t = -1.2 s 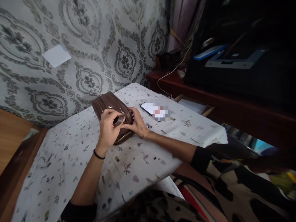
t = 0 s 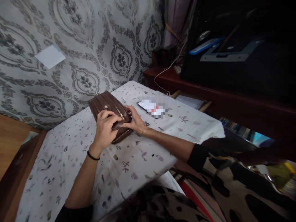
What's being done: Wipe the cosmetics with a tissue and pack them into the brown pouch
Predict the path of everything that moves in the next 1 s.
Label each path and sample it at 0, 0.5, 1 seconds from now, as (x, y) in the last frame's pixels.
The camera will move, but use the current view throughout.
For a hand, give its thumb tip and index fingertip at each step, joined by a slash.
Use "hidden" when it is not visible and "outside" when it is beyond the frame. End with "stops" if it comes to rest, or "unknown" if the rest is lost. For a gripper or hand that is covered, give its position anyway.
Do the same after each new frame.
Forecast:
left hand: (120, 121)/(122, 122) (113, 124)/(117, 121) (97, 121)/(100, 120)

